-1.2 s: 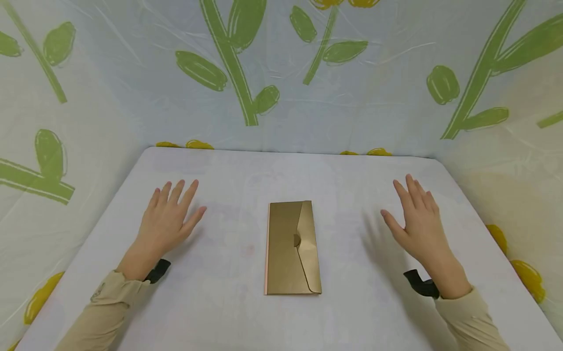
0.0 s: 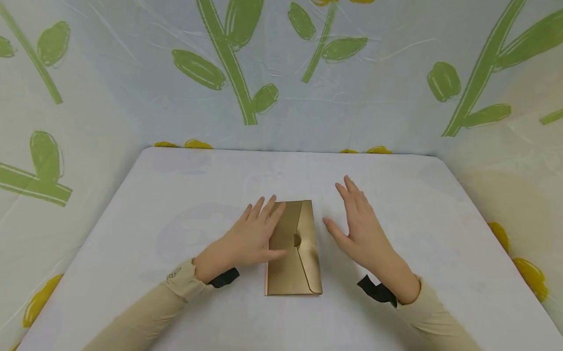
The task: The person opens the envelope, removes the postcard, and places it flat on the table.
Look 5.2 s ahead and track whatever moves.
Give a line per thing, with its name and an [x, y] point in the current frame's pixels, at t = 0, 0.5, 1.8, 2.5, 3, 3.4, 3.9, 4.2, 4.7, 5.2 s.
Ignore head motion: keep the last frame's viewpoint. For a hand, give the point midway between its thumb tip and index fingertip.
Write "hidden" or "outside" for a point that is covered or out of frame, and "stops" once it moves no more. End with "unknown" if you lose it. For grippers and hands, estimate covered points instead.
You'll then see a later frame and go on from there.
left hand: [288, 228] [294, 249] [292, 250] unknown
right hand: [333, 203] [305, 240] [302, 248] [305, 244] [326, 234] [322, 239] unknown

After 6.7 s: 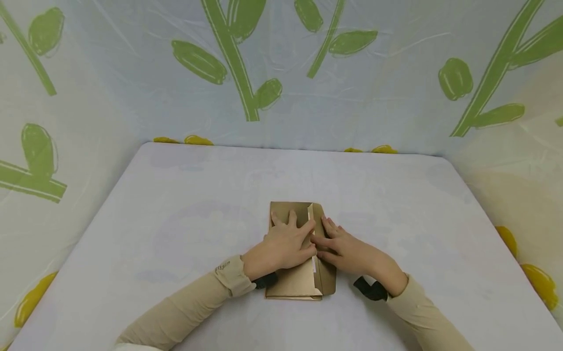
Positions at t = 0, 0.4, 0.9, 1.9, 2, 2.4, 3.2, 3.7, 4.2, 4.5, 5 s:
white and green postcard: [315, 261] [315, 250] [317, 244] [319, 245] stops
right hand: [316, 245] [318, 243] [320, 241] [323, 249] [324, 249] [319, 248] [329, 230] [331, 226] stops

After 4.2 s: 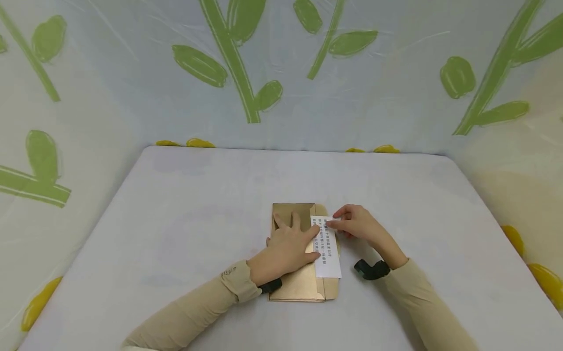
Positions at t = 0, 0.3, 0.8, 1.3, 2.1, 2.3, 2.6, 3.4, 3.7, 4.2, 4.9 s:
white and green postcard: [325, 247] [326, 246] [325, 246] [326, 244] [328, 242] [330, 240] [334, 239] [352, 240] [362, 240] [370, 241] [370, 242]
right hand: [334, 223] [333, 227] [333, 227] [337, 223] [338, 225] [342, 224] [346, 225] [364, 226] [376, 225] [383, 230] [383, 231]

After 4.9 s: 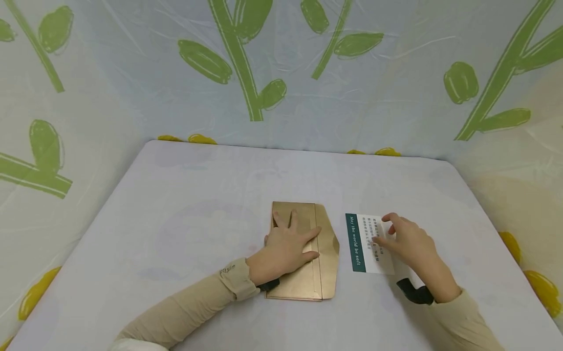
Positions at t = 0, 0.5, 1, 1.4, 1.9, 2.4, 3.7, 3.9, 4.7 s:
gold envelope: [300, 250] [300, 250] [303, 250] [314, 245] [328, 238] [348, 228] [359, 211] [359, 208] [370, 205]
white and green postcard: [369, 243] [369, 241] [369, 242] [378, 240] [393, 233] [409, 226] [421, 212] [423, 209] [427, 198]
left hand: [321, 242] [316, 253] [315, 287] [325, 280] [343, 272] [363, 259] [372, 260] [369, 252] [382, 245]
right hand: [382, 233] [362, 246] [352, 265] [359, 261] [375, 252] [395, 243] [411, 236] [413, 234] [422, 221]

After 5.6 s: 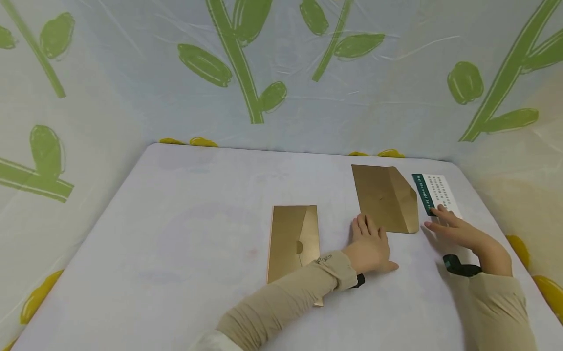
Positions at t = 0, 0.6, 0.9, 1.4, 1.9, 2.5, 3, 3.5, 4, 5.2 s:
gold envelope: [384, 199] [391, 195] [393, 194] stops
white and green postcard: [436, 195] [441, 193] [442, 191] [446, 188] stops
left hand: [395, 249] [400, 243] [403, 241] [405, 238] [407, 240] [405, 241] [405, 239] [396, 229] [402, 228] [309, 198]
right hand: [433, 217] [437, 215] [441, 210] [444, 208] [445, 210] [448, 208] [448, 207] [448, 208] [448, 208] [371, 196]

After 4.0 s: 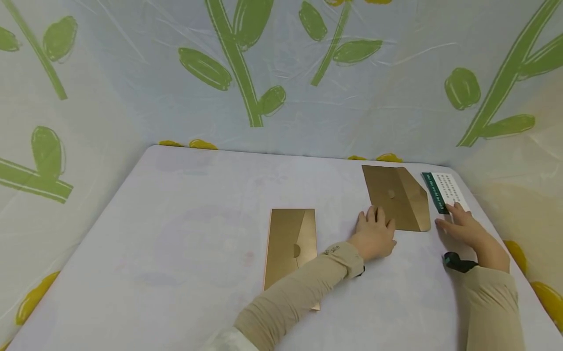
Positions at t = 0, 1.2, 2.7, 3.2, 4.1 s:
left hand: [399, 232] [306, 201] [293, 263] [293, 263] unknown
right hand: [446, 212] [368, 199] [299, 267] unknown

